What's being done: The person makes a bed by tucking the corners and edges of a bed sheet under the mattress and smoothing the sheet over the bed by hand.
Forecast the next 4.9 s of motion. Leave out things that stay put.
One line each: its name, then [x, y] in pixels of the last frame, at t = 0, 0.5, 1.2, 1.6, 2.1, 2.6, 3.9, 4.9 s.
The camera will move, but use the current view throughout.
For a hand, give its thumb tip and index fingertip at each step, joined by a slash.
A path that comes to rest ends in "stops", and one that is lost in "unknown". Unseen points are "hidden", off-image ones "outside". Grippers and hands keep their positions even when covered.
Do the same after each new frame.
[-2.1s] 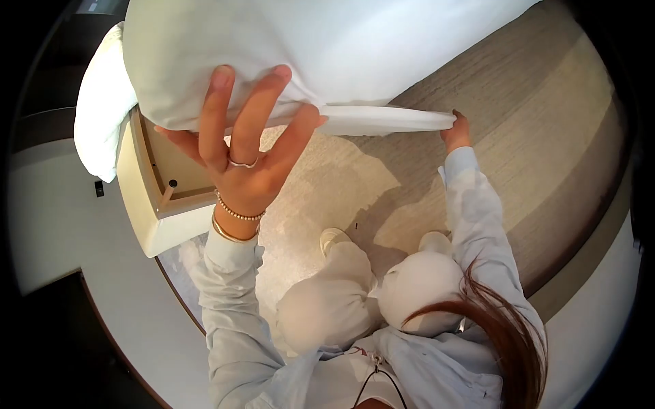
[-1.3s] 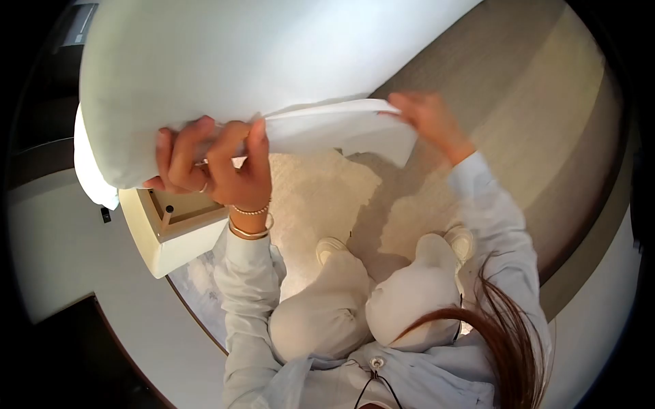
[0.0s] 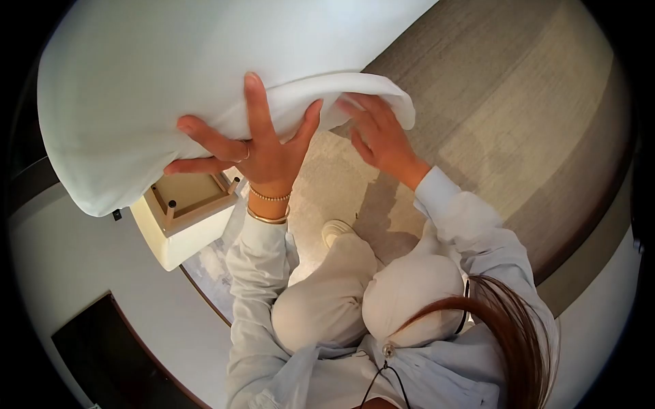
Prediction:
white bed sheet: [200, 66] [199, 69] [212, 36] [217, 22] [197, 20] [198, 67] [201, 57] [260, 51]
left hand: [320, 105]/[252, 78] [352, 135]/[360, 105] [370, 132]/[384, 115] [337, 126]/[314, 104] [348, 91]/[312, 66] [307, 141]/[297, 126] [315, 131]/[290, 112] [252, 131]/[269, 117]
right hand: [358, 129]/[344, 106] [383, 88]/[367, 63] [383, 73]/[364, 56] [387, 68]/[368, 51] [363, 52]/[346, 42] [380, 77]/[360, 59] [305, 124]/[299, 112] [344, 167]/[325, 158]

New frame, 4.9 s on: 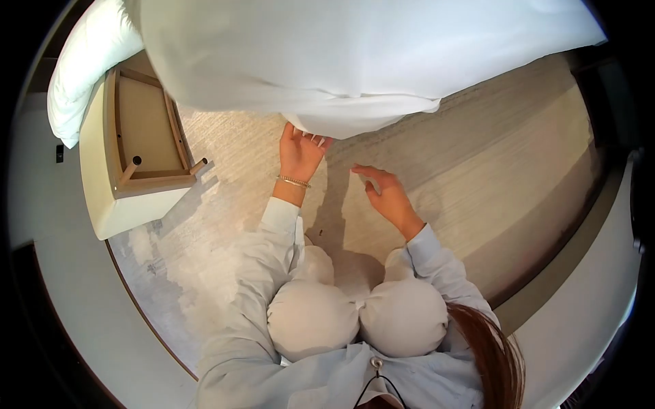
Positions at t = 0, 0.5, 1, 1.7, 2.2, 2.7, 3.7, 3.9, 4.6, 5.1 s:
white bed sheet: [343, 51] [400, 43] [403, 34] [380, 57] [316, 62] [288, 65] [292, 45] [319, 20] [337, 14] [318, 28]
left hand: [293, 117]/[312, 112] [277, 119]/[299, 118] [283, 112]/[292, 112] [298, 114]/[313, 108] [288, 130]/[298, 118] [306, 138]/[281, 132] [353, 157]/[356, 127] [367, 150]/[361, 118] [375, 122]/[375, 97] [391, 126]/[386, 99]
right hand: [370, 183]/[356, 170] [361, 189]/[350, 180] [350, 121]/[342, 121] [364, 102]/[351, 96] [387, 115]/[387, 107] [405, 122]/[421, 111] [385, 130]/[380, 121] [393, 115]/[387, 106] [405, 112]/[405, 96] [412, 116]/[412, 97]

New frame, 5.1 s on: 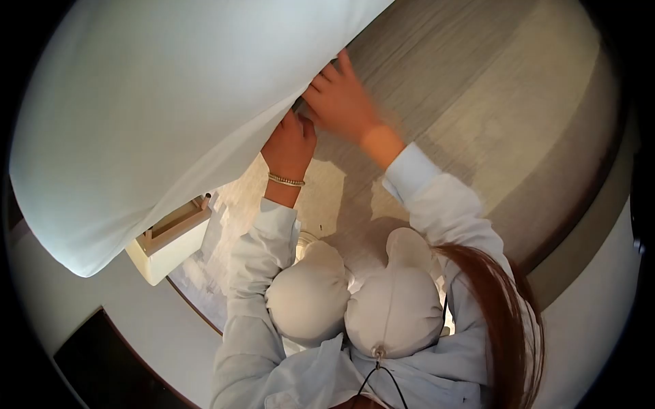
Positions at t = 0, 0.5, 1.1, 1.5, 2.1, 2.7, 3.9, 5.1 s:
white bed sheet: [164, 102] [169, 86] [248, 58] outside outside outside outside outside
left hand: [305, 119]/[281, 98] [310, 111]/[291, 87] [304, 142]/[293, 115] [227, 160]/[240, 148] [220, 158]/[231, 153] [247, 176]/[230, 168] [256, 169]/[247, 153] [247, 166]/[240, 156]
right hand: [312, 103]/[297, 84] [318, 97]/[304, 78] [343, 88]/[314, 73] [275, 166]/[266, 152] [268, 145]/[264, 142] [257, 152]/[267, 166] [290, 165]/[276, 144] [285, 159]/[266, 144]

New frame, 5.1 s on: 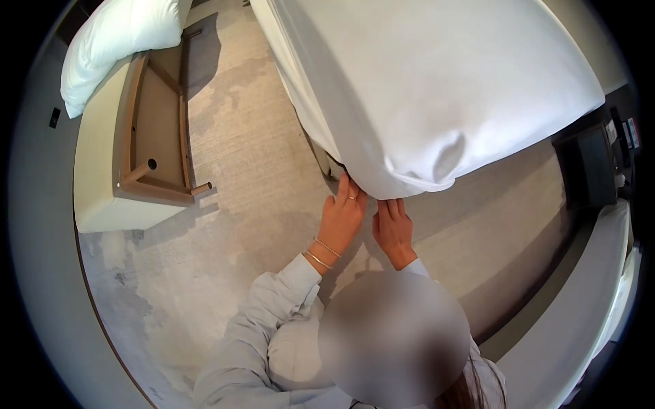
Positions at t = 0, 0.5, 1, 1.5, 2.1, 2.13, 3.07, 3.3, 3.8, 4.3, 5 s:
white bed sheet: [430, 82] [401, 99] [393, 104] [374, 102] [411, 89] [425, 86] hidden outside stops
left hand: [356, 200]/[357, 188] [357, 201]/[356, 196] [364, 218]/[373, 196] [380, 206]/[390, 190] [375, 209]/[388, 197] [371, 215]/[386, 205] [509, 14]/outside unknown
right hand: [379, 213]/[380, 194] [379, 198]/[383, 188] [399, 208]/[393, 192] [396, 207]/[398, 190] [403, 209]/[402, 189] [407, 215]/[406, 194] [561, 53]/[552, 7] [621, 145]/[577, 69] unknown

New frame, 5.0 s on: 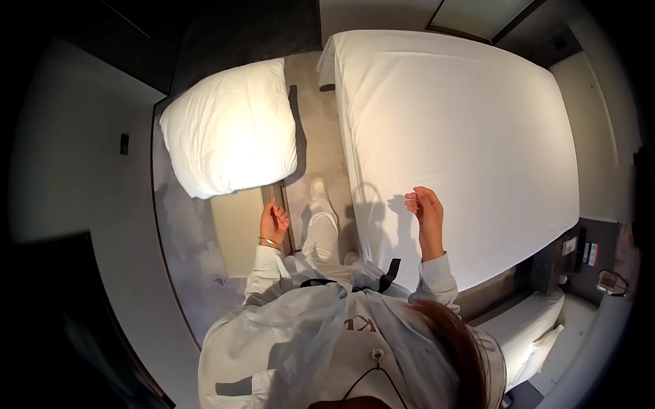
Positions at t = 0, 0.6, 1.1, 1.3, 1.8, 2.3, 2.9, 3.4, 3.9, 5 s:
white bed sheet: [455, 148] [455, 148] [455, 148] [444, 79] [443, 91] [459, 91] [475, 168] stops
left hand: [272, 197]/[273, 209] [303, 62]/[308, 66] [327, 41]/[329, 51] [336, 53]/[335, 61] [326, 47]/[326, 54] [323, 45]/[324, 47] [385, 19]/[384, 22] [414, 76]/[412, 82] [460, 197]/[456, 201] [474, 359]/[473, 355]
right hand: [422, 193]/[415, 190] [411, 62]/[405, 61] [367, 39]/[363, 43] [366, 51]/[364, 54] [348, 39]/[348, 37] [402, 67]/[416, 71] [389, 45]/[395, 45] [350, 169]/[363, 171] [313, 297]/[322, 296] outside

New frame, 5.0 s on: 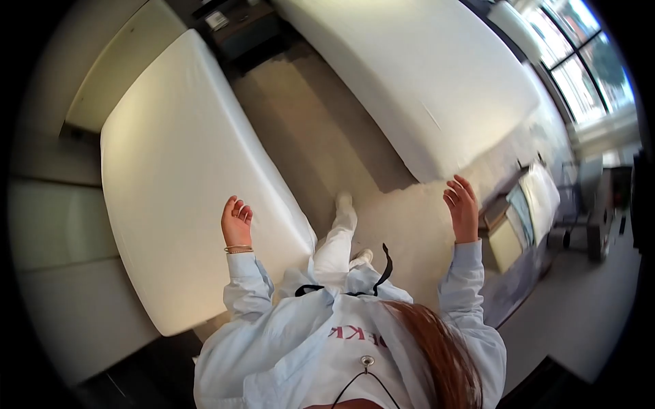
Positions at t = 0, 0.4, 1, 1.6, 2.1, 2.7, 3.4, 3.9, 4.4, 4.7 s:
white bed sheet: [174, 189] [174, 189] [174, 189] [174, 189] [174, 189] [161, 87] [154, 84] [211, 203] stops
left hand: [230, 200]/[234, 197] [219, 123]/[223, 122] [192, 90]/[195, 90] [173, 55]/[174, 57] [169, 49]/[172, 50] [208, 50]/[207, 56] [199, 59]/[199, 63] [177, 59]/[179, 61] [195, 77]/[196, 82] [222, 81]/[221, 89]
right hand: [459, 186]/[455, 178] [370, 89]/[367, 85] outside [196, 18]/[194, 19] [190, 37]/[192, 39] [191, 42]/[196, 47] [188, 47]/[192, 51] [187, 37]/[188, 42] [176, 47]/[173, 51] [163, 73]/[158, 78]

